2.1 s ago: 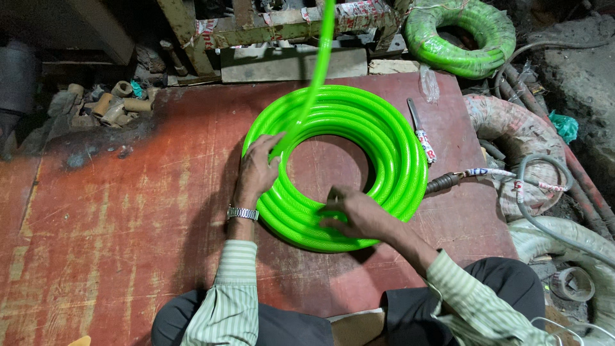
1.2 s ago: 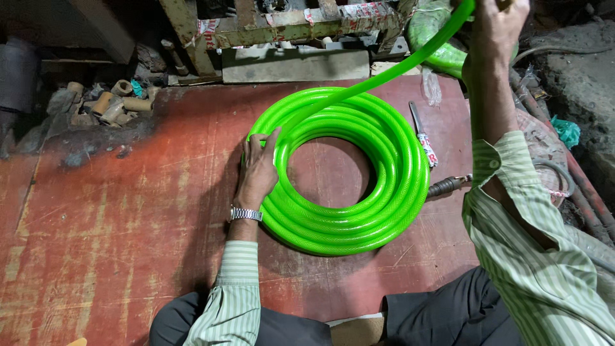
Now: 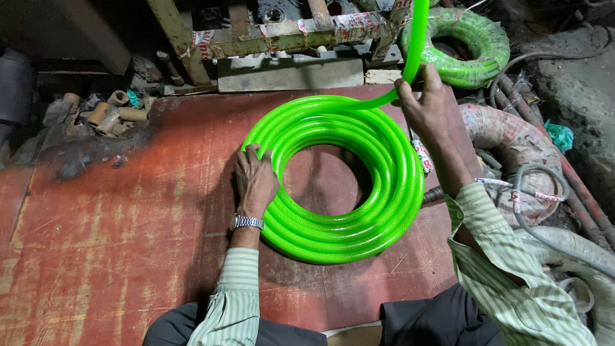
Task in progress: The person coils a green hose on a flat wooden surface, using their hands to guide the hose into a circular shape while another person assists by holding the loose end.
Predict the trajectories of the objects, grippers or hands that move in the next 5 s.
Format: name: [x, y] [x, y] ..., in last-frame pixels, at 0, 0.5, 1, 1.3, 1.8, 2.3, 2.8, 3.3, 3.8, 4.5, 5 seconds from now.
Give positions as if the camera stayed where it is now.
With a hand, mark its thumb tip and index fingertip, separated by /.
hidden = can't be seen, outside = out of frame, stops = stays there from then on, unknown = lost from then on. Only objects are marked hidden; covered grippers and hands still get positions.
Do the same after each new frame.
bright green coiled hose: [329, 132] [329, 131] [333, 131] [334, 131] [334, 132] [336, 133] [337, 132] [335, 132] [347, 133] [340, 135] [336, 135]
left hand: [267, 169]/[270, 153] [273, 151]/[283, 141] [271, 146]/[282, 134] [270, 150]/[282, 134] [254, 144]/[268, 130] [269, 152]/[280, 140] [266, 153]/[278, 139] [283, 122]/[286, 107] [330, 22]/[322, 11] [287, 106]/[276, 86] [274, 138]/[269, 123]
right hand: [400, 79]/[408, 81] [399, 104]/[406, 98] [402, 115]/[412, 111] [401, 120]/[412, 117] [392, 136]/[404, 131] [391, 149]/[406, 143] [391, 155]/[405, 149] [392, 160]/[398, 149] [394, 165]/[395, 150] stops

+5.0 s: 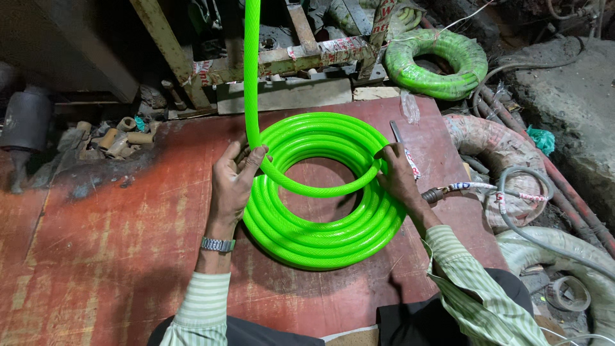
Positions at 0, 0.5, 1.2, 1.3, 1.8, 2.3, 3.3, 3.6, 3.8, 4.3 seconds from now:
left hand: [262, 147]/[258, 134] [258, 161]/[254, 146] [266, 171]/[264, 162] [266, 173]/[265, 165] [272, 178]/[271, 174] [274, 182]/[270, 176] [262, 170]/[251, 156] [264, 175]/[254, 162] [266, 176]/[255, 165] [266, 174]/[248, 156]
right hand: [379, 172]/[376, 155] [384, 161]/[382, 150] [370, 172]/[381, 163] [372, 170]/[381, 160] [375, 170]/[381, 155] [335, 226]/[330, 214] [340, 232]/[337, 226] [341, 234]/[338, 229] [336, 236]/[336, 228] [310, 235]/[305, 225]

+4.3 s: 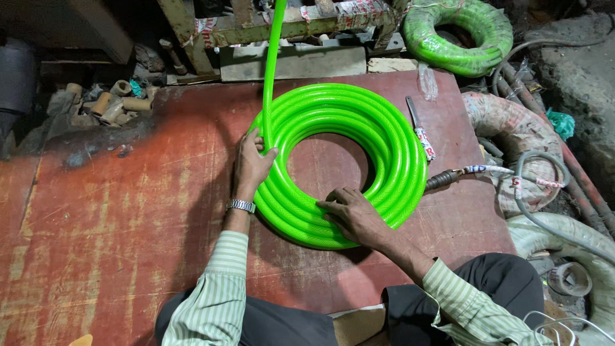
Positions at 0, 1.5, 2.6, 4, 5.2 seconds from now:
left hand: [275, 150]/[256, 130] [277, 158]/[285, 128] [278, 162]/[279, 140] [278, 160]/[280, 140] [274, 147]/[284, 134]
right hand: [323, 217]/[318, 206] outside [421, 79]/[427, 68] [400, 124]/[415, 117] [395, 149]/[404, 139]

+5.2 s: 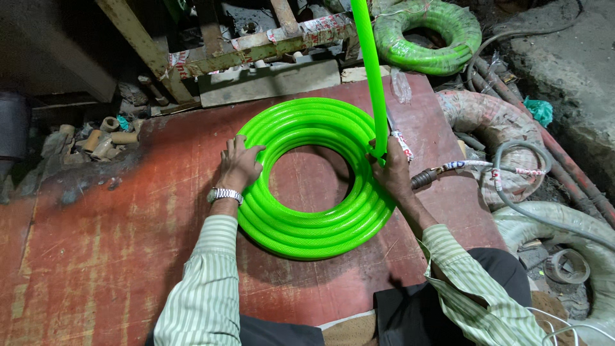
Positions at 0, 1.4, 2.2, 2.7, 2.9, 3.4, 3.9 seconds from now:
left hand: [255, 164]/[263, 150] [236, 104]/[230, 94] [247, 144]/[247, 132] [238, 145]/[236, 135] [237, 148]/[235, 138] [242, 152]/[230, 139] [251, 160]/[232, 142]
right hand: [367, 154]/[374, 144] [365, 157]/[374, 131] [357, 147]/[363, 136] [355, 157]/[366, 145] [356, 156]/[366, 147] [358, 157]/[364, 144] [325, 198]/[327, 192]

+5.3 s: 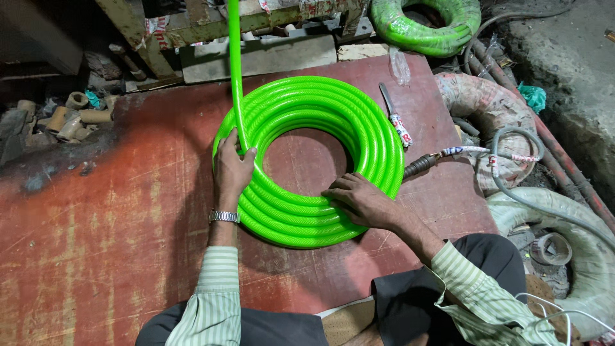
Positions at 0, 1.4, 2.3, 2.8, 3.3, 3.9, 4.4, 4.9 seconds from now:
left hand: [253, 150]/[234, 130] [258, 158]/[258, 129] [262, 160]/[261, 142] [260, 161]/[261, 144] [235, 147]/[244, 130] [261, 143]/[274, 128] [260, 145]/[272, 130] [266, 157]/[268, 141]

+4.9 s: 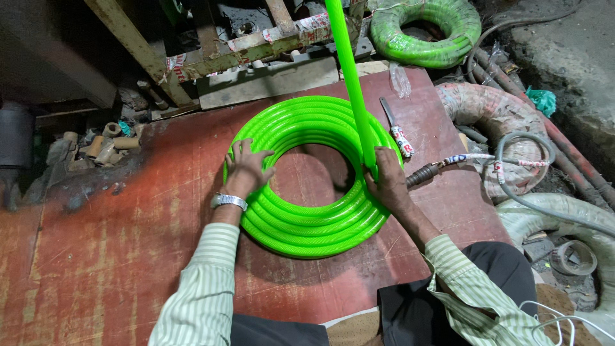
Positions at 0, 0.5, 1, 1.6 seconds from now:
left hand: [268, 169]/[271, 154] [272, 179]/[270, 157] [292, 203]/[286, 205] [295, 204]/[289, 205]
right hand: [365, 166]/[371, 152] [367, 173]/[367, 159] [366, 179]/[363, 163] [363, 178]/[360, 167]

